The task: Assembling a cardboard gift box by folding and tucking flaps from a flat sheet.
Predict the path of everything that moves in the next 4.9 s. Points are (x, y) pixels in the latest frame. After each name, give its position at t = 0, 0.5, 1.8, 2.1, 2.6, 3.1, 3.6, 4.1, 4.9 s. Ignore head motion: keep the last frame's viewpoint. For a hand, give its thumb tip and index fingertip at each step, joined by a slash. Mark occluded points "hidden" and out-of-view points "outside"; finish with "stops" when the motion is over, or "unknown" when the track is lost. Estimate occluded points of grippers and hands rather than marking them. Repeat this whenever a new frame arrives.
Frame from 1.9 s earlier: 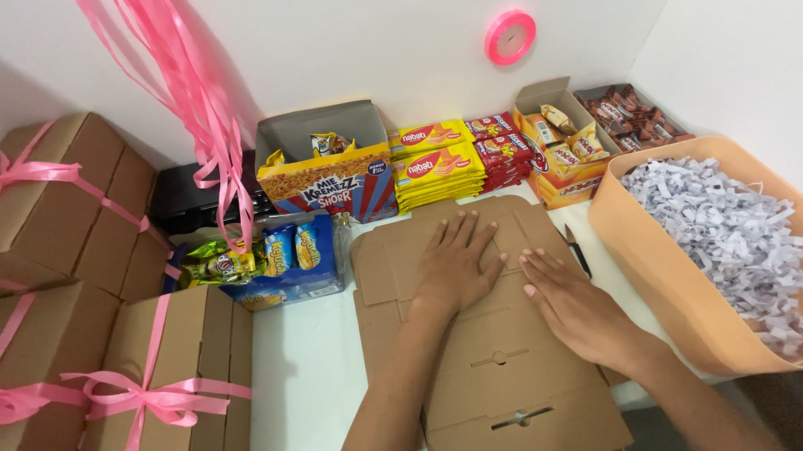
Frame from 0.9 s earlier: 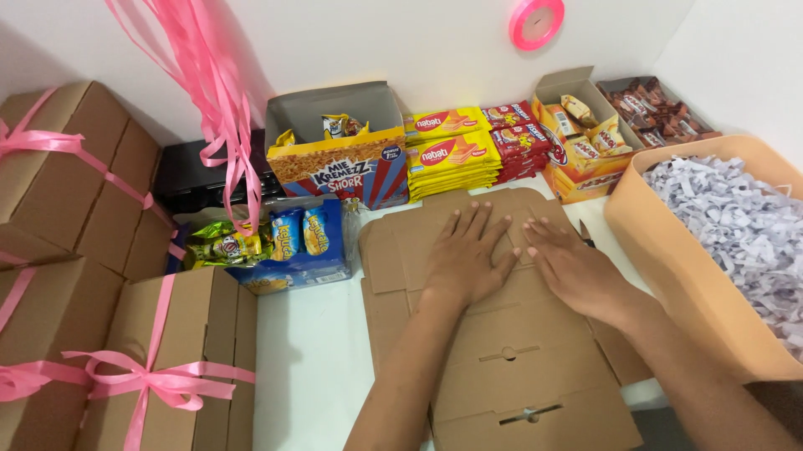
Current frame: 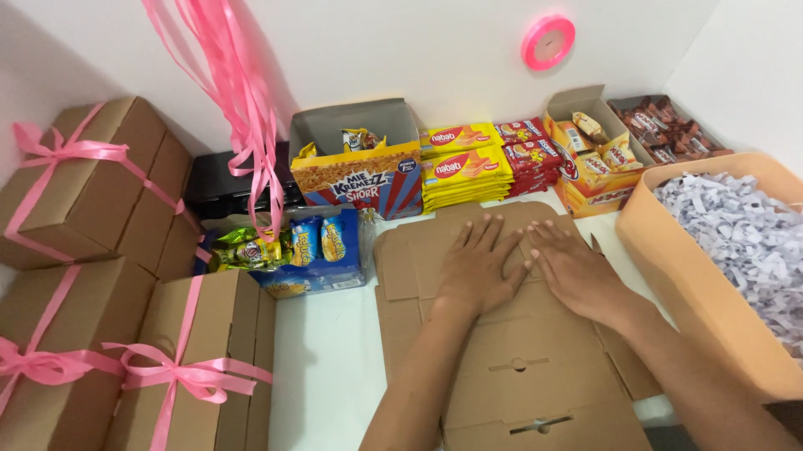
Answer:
left hand: (526, 264)/(520, 233) (465, 244)/(458, 235) (439, 262)/(434, 242) (490, 315)/(461, 283) (497, 330)/(462, 289) (501, 328)/(460, 289) (499, 327)/(460, 292) stops
right hand: (535, 250)/(524, 227) (529, 259)/(518, 235) (450, 254)/(440, 233) (469, 239)/(443, 231) (443, 288)/(417, 290) (424, 259)/(404, 245) (438, 283)/(415, 289) (434, 279)/(415, 277) (423, 273)/(405, 255)

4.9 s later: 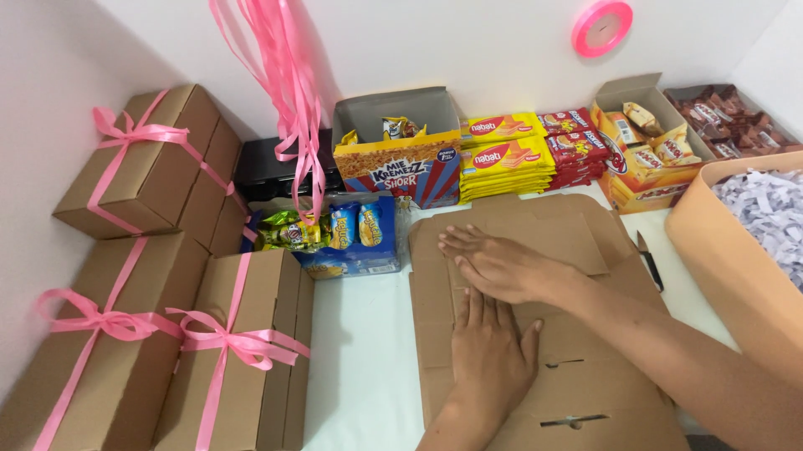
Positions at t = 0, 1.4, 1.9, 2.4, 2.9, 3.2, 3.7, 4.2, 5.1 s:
left hand: (536, 324)/(496, 288) (537, 323)/(497, 283) (529, 322)/(511, 285) (536, 325)/(496, 282) (460, 282)/(469, 270) (467, 267)/(470, 257) (472, 270)/(461, 239) (480, 238)/(468, 225) (500, 222)/(486, 209)
right hand: (458, 262)/(440, 244) (461, 255)/(441, 243) (464, 283)/(448, 269) (452, 243)/(438, 229) (623, 192)/(630, 165) (575, 232)/(578, 211) (559, 241)/(554, 229) (538, 236)/(537, 214) (520, 245)/(528, 204)

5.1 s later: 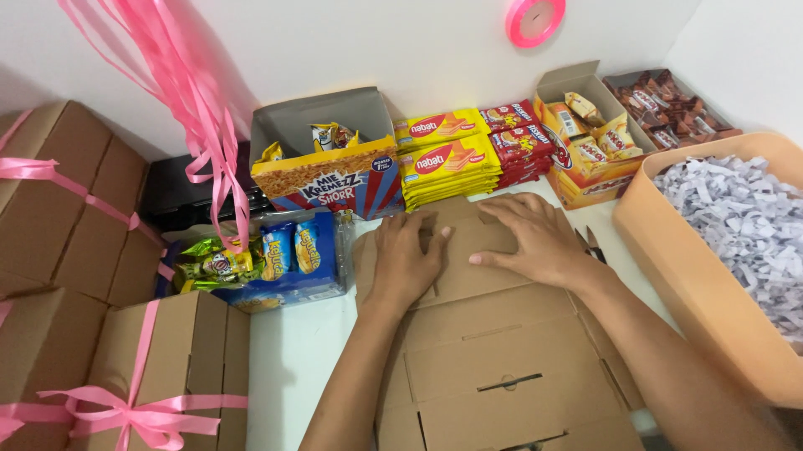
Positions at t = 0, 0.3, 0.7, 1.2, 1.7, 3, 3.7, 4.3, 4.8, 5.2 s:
brown cardboard gift box sheet: (484, 298) (483, 300) (482, 301) (484, 302) (484, 302) (486, 300) (478, 297) (476, 266) stops
left hand: (449, 232)/(434, 217) (446, 238)/(437, 224) (447, 241)/(446, 237) (459, 247)/(449, 262) (426, 215)/(437, 245) (384, 219)/(382, 232) (379, 204)/(361, 199) (421, 245)/(364, 197) (423, 246)/(373, 204) (423, 245)/(375, 207)
right hand: (471, 255)/(477, 208) (468, 259)/(477, 210) (468, 262)/(475, 227) (467, 265)/(467, 247) (455, 263)/(449, 251) (547, 205)/(538, 194) (530, 251)/(520, 214) (532, 225)/(554, 197) (496, 409)/(488, 354) (499, 422)/(485, 356)

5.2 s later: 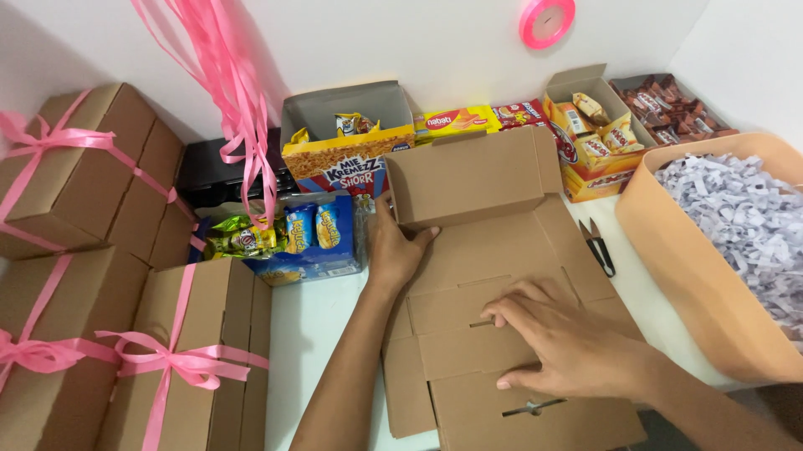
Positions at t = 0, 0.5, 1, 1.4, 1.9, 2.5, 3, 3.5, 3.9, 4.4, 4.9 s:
brown cardboard gift box sheet: (484, 248) (481, 230) (478, 219) stops
left hand: (436, 229)/(393, 192) (438, 231)/(399, 193) (427, 216)/(407, 194) (418, 192)/(397, 181) (444, 252)/(401, 182) (432, 258)/(401, 188) (423, 258)/(403, 200) (428, 256)/(407, 207) (429, 253)/(410, 212) (429, 252)/(407, 211) (433, 254)/(411, 222)
right hand: (503, 389)/(491, 328) (517, 273)/(512, 262) (507, 224)/(500, 208) (502, 229)/(492, 224) (501, 231)/(508, 202) (495, 283)/(522, 242) (415, 317)/(431, 273) (501, 276)/(529, 249) (425, 313)/(434, 277) (501, 271)/(526, 242) (433, 311)/(444, 274)

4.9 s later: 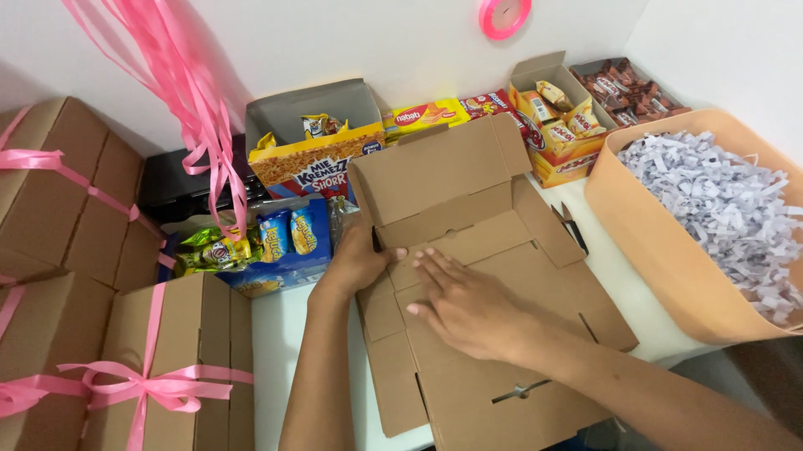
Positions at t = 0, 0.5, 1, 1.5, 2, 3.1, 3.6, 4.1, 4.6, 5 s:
brown cardboard gift box sheet: (450, 213) (451, 214) (451, 213) (452, 213) (452, 214) (448, 214) (450, 215) (449, 220) (454, 240) (455, 238)
left hand: (410, 251)/(386, 220) (408, 249)/(384, 214) (409, 251)/(382, 215) (410, 251)/(383, 215) (409, 248)/(385, 217) (408, 251)/(383, 219) (407, 249)/(383, 215) (402, 252)/(386, 231) (399, 261)/(385, 253) (400, 261)/(388, 243)
right hand: (414, 307)/(422, 270) (477, 258)/(499, 230) (464, 272)/(455, 247) (475, 253)/(479, 229) (439, 287)/(433, 262) (488, 249)/(498, 230) (411, 298)/(413, 268) (523, 279)/(515, 247) (574, 327)/(561, 274) (584, 269)/(581, 288)

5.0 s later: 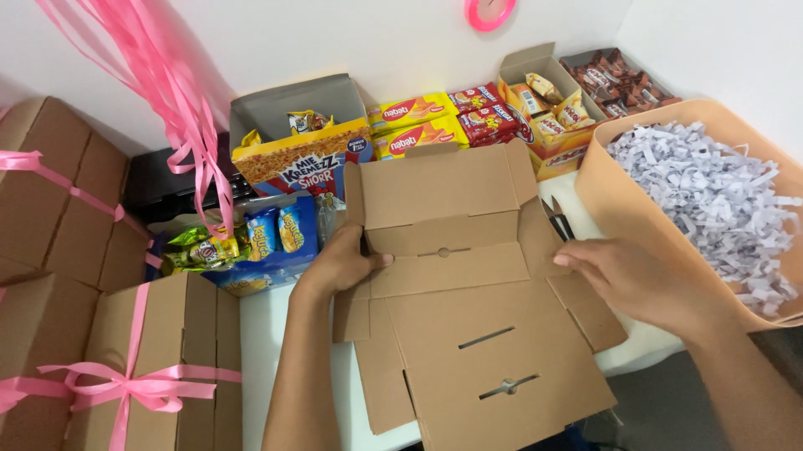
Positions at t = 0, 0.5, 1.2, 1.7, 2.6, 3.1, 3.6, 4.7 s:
brown cardboard gift box sheet: (444, 233) (444, 231) (453, 234) (453, 256) (452, 256) (451, 253) (457, 248) (457, 247)
left hand: (389, 257)/(378, 239) (390, 256)/(372, 237) (399, 310)/(363, 238) (355, 334)/(410, 295) (382, 352)/(398, 237) (376, 350)/(387, 238) (391, 346)/(393, 234) (486, 262)/(493, 233)
right hand: (572, 262)/(569, 281) (535, 268)/(513, 191) (533, 274)/(510, 184) (542, 267)/(526, 176) (534, 240)/(533, 225) (527, 243)/(540, 187) (524, 230)/(534, 190) (503, 249)/(502, 244)

